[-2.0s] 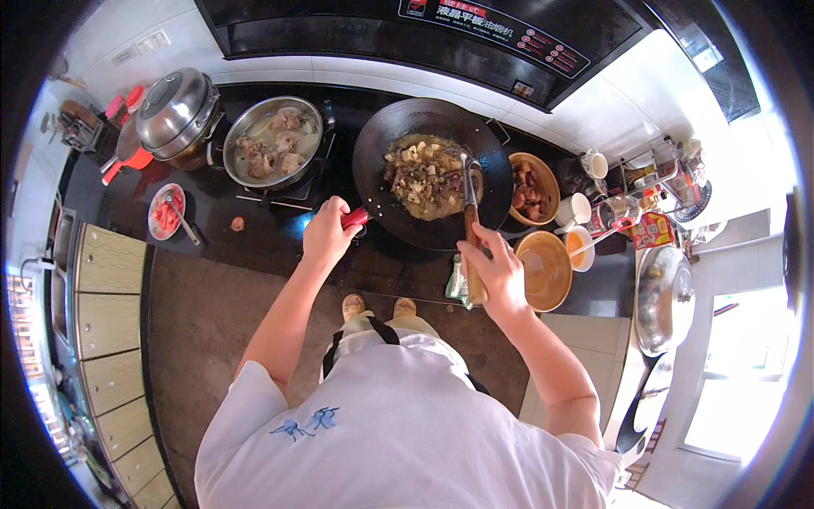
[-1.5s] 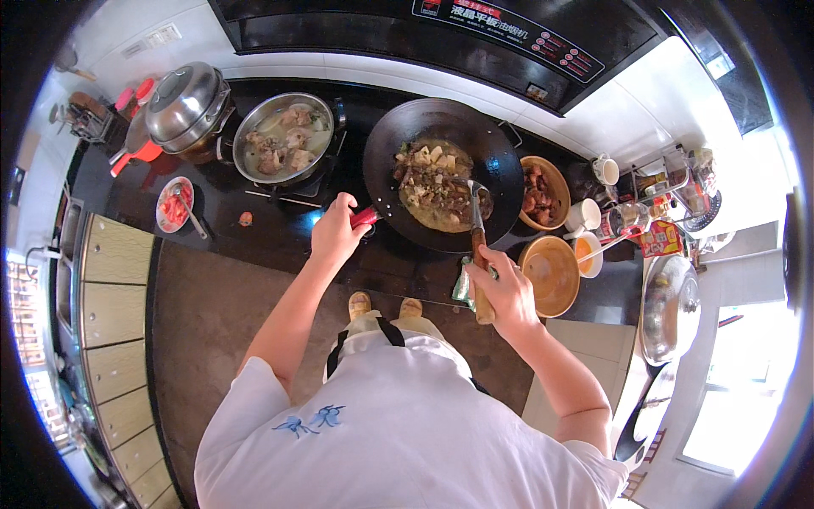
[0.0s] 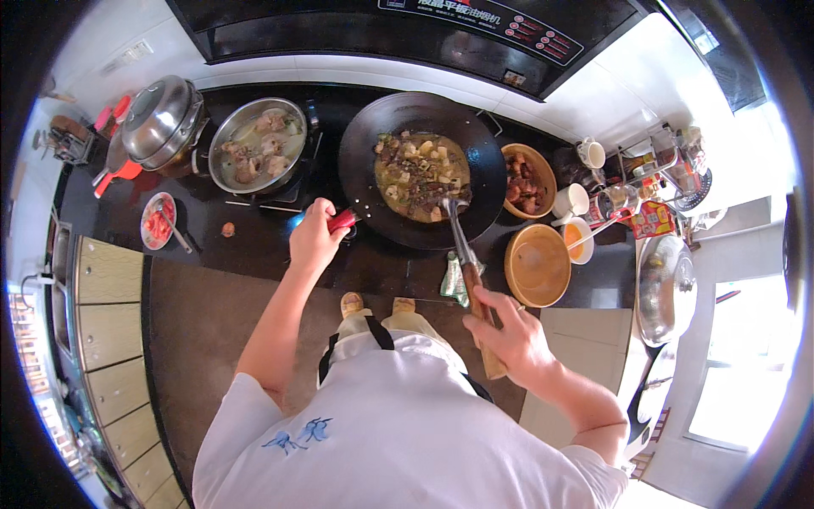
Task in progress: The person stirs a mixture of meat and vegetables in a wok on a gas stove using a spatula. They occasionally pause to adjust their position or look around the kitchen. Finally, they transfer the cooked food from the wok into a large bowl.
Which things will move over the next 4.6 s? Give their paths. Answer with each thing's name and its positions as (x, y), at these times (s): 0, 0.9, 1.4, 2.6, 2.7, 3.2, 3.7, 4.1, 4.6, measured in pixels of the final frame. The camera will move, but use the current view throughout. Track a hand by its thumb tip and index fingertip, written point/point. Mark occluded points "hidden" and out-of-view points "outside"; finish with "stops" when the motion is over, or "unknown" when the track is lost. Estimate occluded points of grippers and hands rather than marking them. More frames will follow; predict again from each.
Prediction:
metal spatula with wooden handle: (468, 268) (441, 210) (428, 221) stops
left hand: (345, 227)/(329, 211) (345, 232)/(333, 215) (408, 291)/(394, 242) (429, 289)/(427, 274) (422, 283)/(416, 276) (417, 285)/(407, 250) (423, 308)/(424, 287) (417, 304)/(410, 277) (406, 297)/(398, 278)
right hand: (479, 336)/(468, 320) (441, 260)/(432, 246) (444, 289)/(452, 254) (433, 267)/(429, 260) (424, 281)/(423, 264) (417, 285)/(434, 252) (413, 286)/(432, 247) (410, 301)/(416, 295) (410, 310)/(425, 295)

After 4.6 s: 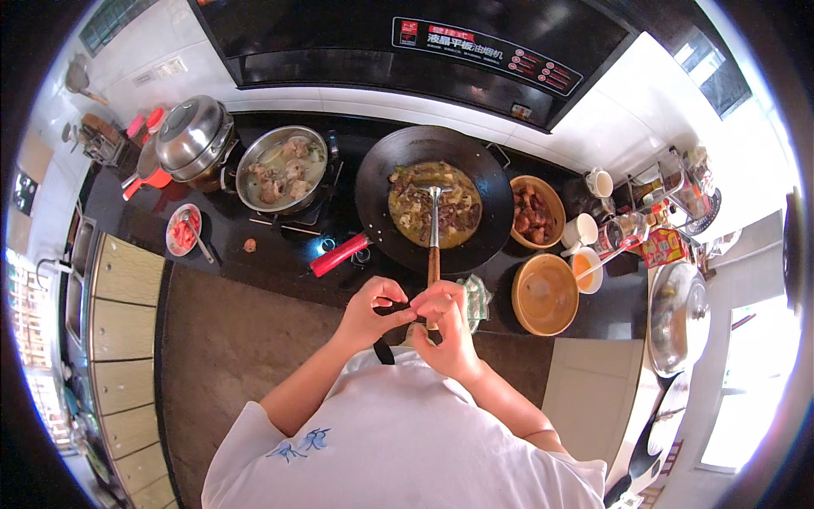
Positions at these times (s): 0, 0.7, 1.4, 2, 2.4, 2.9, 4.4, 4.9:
metal spatula with wooden handle: (434, 247) (434, 247) (434, 247) (434, 247) (434, 247) (434, 247) (479, 251) (487, 251)
left hand: (409, 317)/(403, 299) (425, 320)/(419, 299) (426, 323)/(427, 305) (423, 322)/(422, 306) (429, 329)/(432, 301) (433, 327)/(443, 300) (386, 309)/(386, 306) (395, 309)/(391, 309)
right hand: (410, 328)/(424, 312) (416, 312)/(420, 302) (431, 305)/(446, 275) (422, 309)/(434, 297) (430, 306)/(442, 284) (436, 304)/(443, 274) (482, 313)/(482, 308) (494, 312)/(495, 308)

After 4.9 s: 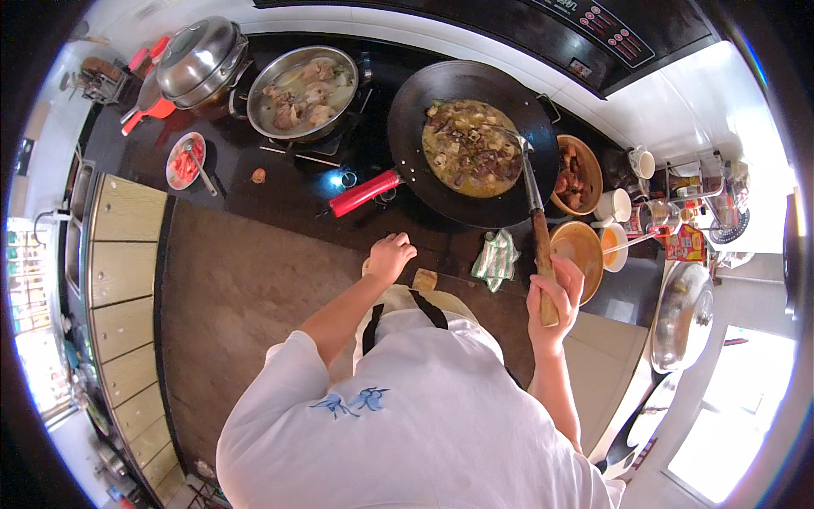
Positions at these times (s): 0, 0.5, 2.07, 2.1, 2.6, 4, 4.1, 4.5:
metal spatula with wooden handle: (538, 214) (535, 190) (485, 158) (484, 160) (536, 206) (516, 209) (513, 201) (524, 212)
left hand: (414, 255)/(410, 255) (362, 245)/(362, 246) (345, 205)/(347, 193) (348, 204)/(352, 192) (374, 198)/(385, 191) (386, 196)/(391, 184) stops
right hand: (532, 281)/(536, 278) (536, 260)/(538, 256) (489, 224)/(486, 214) (489, 226)/(485, 216) (542, 277)/(543, 269) (510, 282)/(510, 270) (508, 275)/(506, 262) (520, 288)/(517, 278)

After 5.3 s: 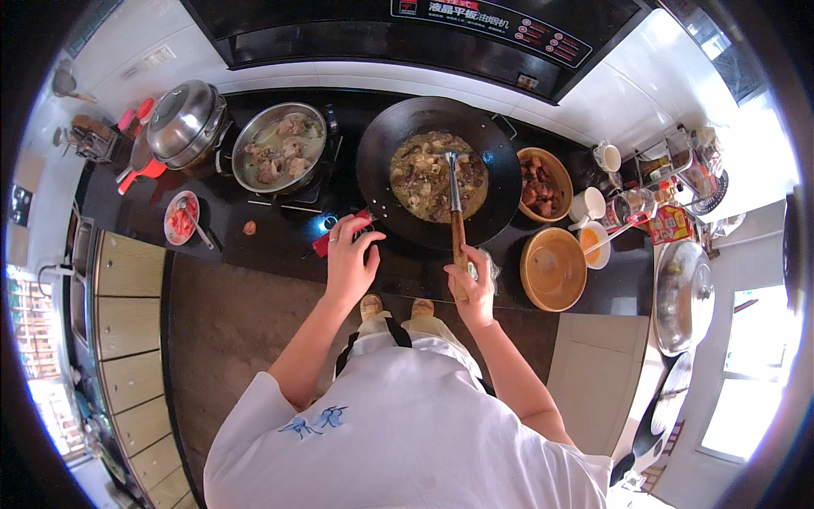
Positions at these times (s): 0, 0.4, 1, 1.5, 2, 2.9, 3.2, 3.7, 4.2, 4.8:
left hand: (372, 246)/(380, 236) (390, 279)/(403, 266) (413, 304)/(400, 296) (401, 339)/(386, 324) (341, 408)/(327, 397) (315, 435)/(307, 426) (311, 434)/(298, 427) (313, 434)/(304, 426) (307, 429)/(300, 422) (331, 402)/(322, 393)
right hand: (452, 275)/(448, 267) (463, 284)/(460, 256) (492, 257)/(507, 261) (403, 340)/(395, 328) (348, 405)/(333, 399) (310, 428)/(292, 421) (316, 425)/(312, 421) (320, 419)/(316, 416) (309, 429)/(292, 415) (334, 409)/(320, 397)

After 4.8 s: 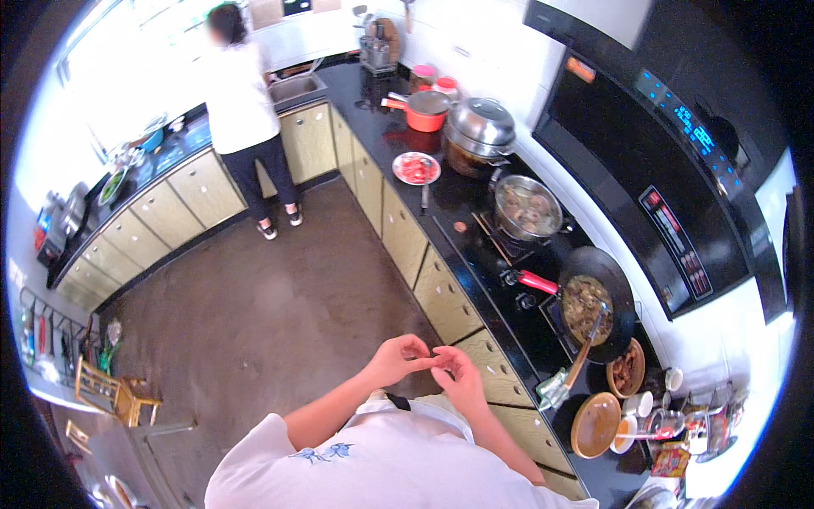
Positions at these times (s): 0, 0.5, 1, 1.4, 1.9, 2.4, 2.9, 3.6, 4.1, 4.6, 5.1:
left hand: (431, 364)/(428, 354) (517, 366)/(514, 332) (561, 387)/(564, 377) (574, 390)/(582, 379) (570, 372)/(568, 366) (564, 349)/(562, 344) (565, 345)/(562, 346) (570, 346)/(578, 320) (558, 350)/(559, 352) (561, 347)/(563, 337) (560, 355)/(568, 347)
right hand: (432, 369)/(435, 352) (515, 378)/(531, 350) (566, 381)/(582, 368) (573, 384)/(578, 383) (575, 370)/(587, 360) (572, 348)/(571, 346) (565, 346)/(595, 333) (561, 345)/(574, 330) (563, 349)/(587, 334) (562, 348)/(573, 335) (564, 347)/(572, 350)

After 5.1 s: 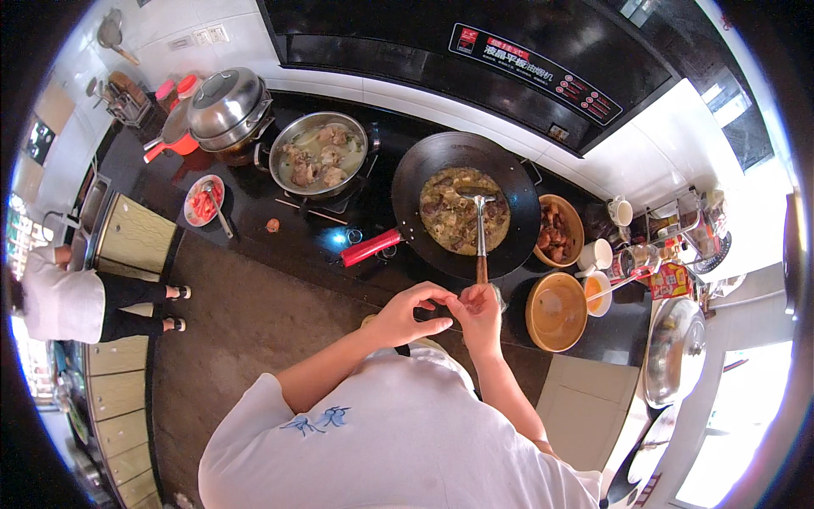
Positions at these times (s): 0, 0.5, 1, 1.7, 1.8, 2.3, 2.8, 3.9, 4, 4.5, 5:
left hand: (446, 321)/(452, 301) (442, 314)/(441, 296) (429, 307)/(429, 295) (432, 314)/(432, 275) (434, 317)/(443, 277) (407, 276)/(431, 295) (436, 314)/(435, 292) (431, 317)/(433, 308) (437, 323)/(439, 306) (433, 322)/(432, 289) (431, 317)/(433, 288)
right hand: (449, 299)/(462, 294) (445, 309)/(458, 283) (436, 311)/(435, 304) (430, 318)/(440, 282) (435, 307)/(443, 281) (424, 323)/(419, 310) (439, 317)/(432, 319) (433, 322)/(438, 310) (438, 317)/(442, 312) (435, 318)/(450, 291) (426, 322)/(426, 311)

